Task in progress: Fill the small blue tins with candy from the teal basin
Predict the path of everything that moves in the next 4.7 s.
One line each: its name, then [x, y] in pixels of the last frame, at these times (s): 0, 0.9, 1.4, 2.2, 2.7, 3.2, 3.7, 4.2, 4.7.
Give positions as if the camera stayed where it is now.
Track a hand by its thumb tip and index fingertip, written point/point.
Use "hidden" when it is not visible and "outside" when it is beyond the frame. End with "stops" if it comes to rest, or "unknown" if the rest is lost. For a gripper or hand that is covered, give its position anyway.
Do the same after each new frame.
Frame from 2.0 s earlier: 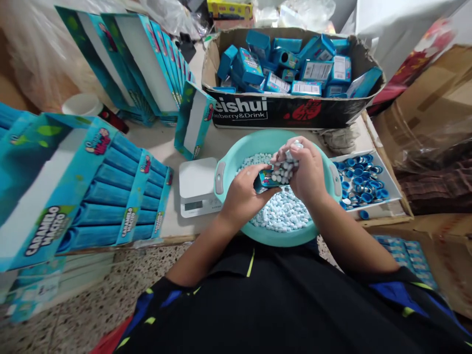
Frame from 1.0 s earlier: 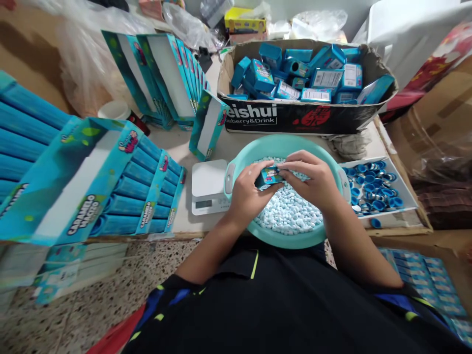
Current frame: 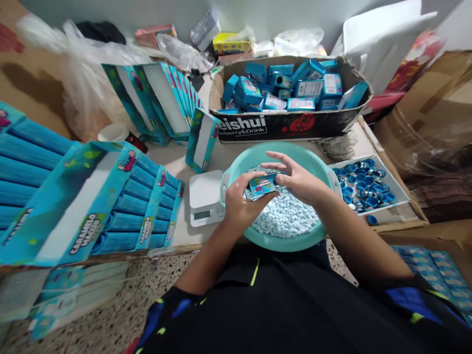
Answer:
small blue candy tin: [262, 185] [198, 178] stops
small blue candy tin: hidden [302, 66] [287, 181] [273, 171] [267, 169] [273, 185] [271, 185] [277, 185] [279, 183]
right hand: [273, 172]/[264, 156] [296, 86]/[305, 73] [284, 195]/[287, 180] [272, 235]/[274, 214] [274, 205]/[278, 197] [285, 160]/[295, 157] [279, 166]/[287, 169] [308, 155]/[306, 170] [312, 158]/[306, 172]

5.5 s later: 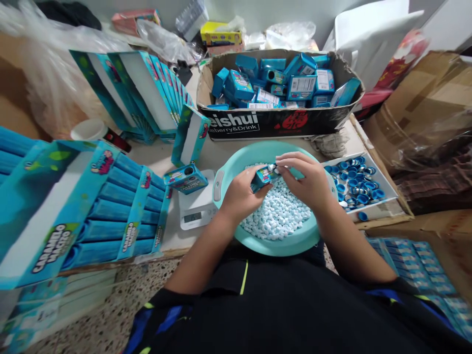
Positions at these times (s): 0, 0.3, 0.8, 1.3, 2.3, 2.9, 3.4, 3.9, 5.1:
small blue candy tin: [265, 176] [267, 178] [263, 177] [264, 178] [257, 170] [251, 169] [240, 163] [250, 166] [268, 187]
left hand: [272, 185]/[270, 168] [272, 186]/[270, 168] [271, 186]/[268, 168] [270, 188]/[270, 170] [262, 182]/[257, 165] [258, 178]/[249, 164] [251, 169]/[239, 157] [258, 174]/[249, 161] [270, 197]/[275, 182]
right hand: [281, 168]/[274, 170] [285, 166]/[276, 163] [281, 169]/[273, 163] [279, 168]/[276, 167] [282, 162]/[277, 161] [280, 168]/[268, 157] [245, 221]/[243, 196] [254, 242]/[247, 221] [278, 164]/[282, 160]

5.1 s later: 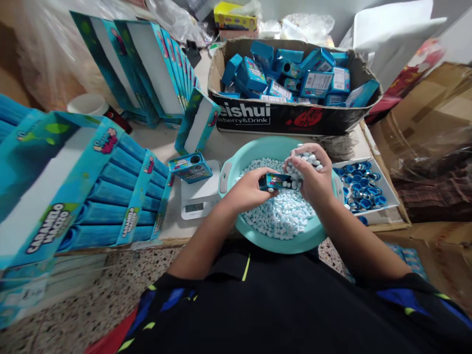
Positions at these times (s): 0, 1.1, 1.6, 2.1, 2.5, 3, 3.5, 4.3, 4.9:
small blue candy tin: [275, 182] [272, 169] [271, 171] [274, 168] [262, 158] [264, 163] [272, 175] [278, 177] [280, 176]
left hand: [276, 192]/[283, 178] [277, 182]/[276, 163] [275, 180]/[276, 163] [276, 179]/[274, 161] [268, 168]/[260, 150] [267, 172]/[263, 156] [268, 184]/[273, 169] [281, 189]/[282, 175] [282, 188]/[284, 174]
right hand: [292, 159]/[295, 156] [294, 162]/[283, 158] [287, 166]/[278, 163] [284, 162]/[282, 157] [278, 172]/[277, 177] [271, 209]/[269, 207] [280, 176]/[280, 173] [293, 160]/[292, 149] [310, 157]/[307, 166]

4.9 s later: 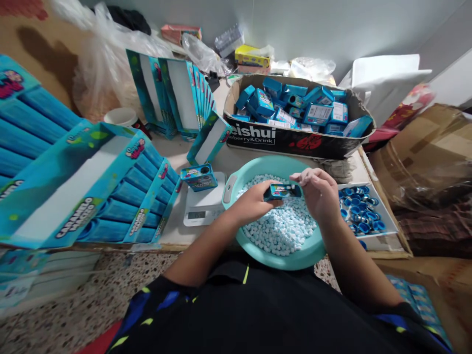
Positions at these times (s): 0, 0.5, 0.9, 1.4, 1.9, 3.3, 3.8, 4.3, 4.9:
small blue candy tin: [199, 178] [199, 178] [199, 178] [203, 173] [87, 111] [121, 119] [120, 123] [106, 117] [106, 117]
small blue candy tin: [282, 192] [282, 192] [285, 187] [286, 188] [188, 166] [201, 176] [201, 176] [201, 176] [195, 166]
left hand: [283, 203]/[286, 190] [283, 203]/[285, 187] [275, 199]/[267, 167] [215, 173]/[206, 169] [118, 110]/[89, 92] [140, 159]/[132, 133] [144, 113]/[121, 116] [179, 199]/[163, 184] [206, 168]/[191, 165]
right hand: [309, 177]/[307, 185] [283, 193]/[282, 172] [283, 192]/[285, 174] [284, 188]/[288, 171] [188, 166]/[196, 161] [272, 225]/[265, 207] [275, 233]/[268, 220] [255, 220]/[248, 195] [260, 247]/[253, 237]

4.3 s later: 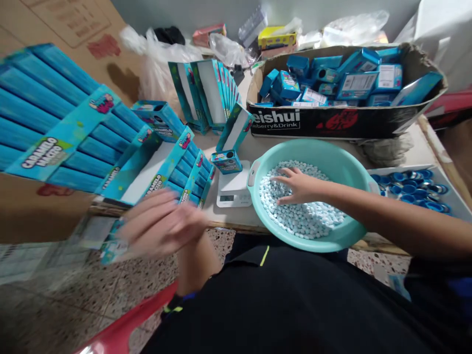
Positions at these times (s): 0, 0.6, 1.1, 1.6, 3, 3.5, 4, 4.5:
small blue candy tin: [227, 161] [221, 153] [286, 164] [297, 172] [295, 165] [288, 163] stops
left hand: [208, 179]/[196, 166] [231, 154]/[218, 152] [292, 174]/[286, 162] [300, 185]/[297, 171] [299, 175]/[295, 161] [293, 172]/[289, 158] [296, 176]/[293, 162] [297, 176]/[291, 163]
right hand: [277, 203]/[270, 179] [282, 228]/[275, 219] [298, 195]/[298, 197] [332, 129]/[323, 133] [309, 143]/[305, 147] [298, 157]/[295, 158] [301, 166]/[294, 156] [298, 163]/[296, 145]

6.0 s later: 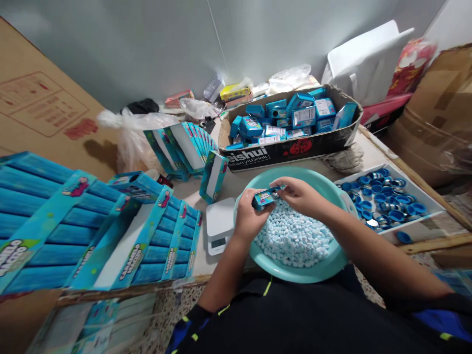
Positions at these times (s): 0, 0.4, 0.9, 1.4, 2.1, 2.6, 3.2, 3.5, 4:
small blue candy tin: [267, 198] [268, 200] [257, 192] [252, 194] [213, 210] [213, 211] [213, 211] [211, 206] [232, 200]
left hand: [274, 204]/[267, 193] [269, 203]/[269, 190] [264, 203]/[278, 198] [251, 198]/[255, 187] [221, 214]/[210, 200] [192, 219]/[202, 202] [202, 218]/[205, 203] [218, 211]/[209, 201] [231, 206]/[243, 196]
right hand: [278, 192]/[270, 190] [273, 193]/[268, 188] [276, 188]/[273, 193] [267, 194]/[271, 201] [287, 220]/[284, 209] [288, 221]/[288, 213] [288, 224]/[290, 220] stops

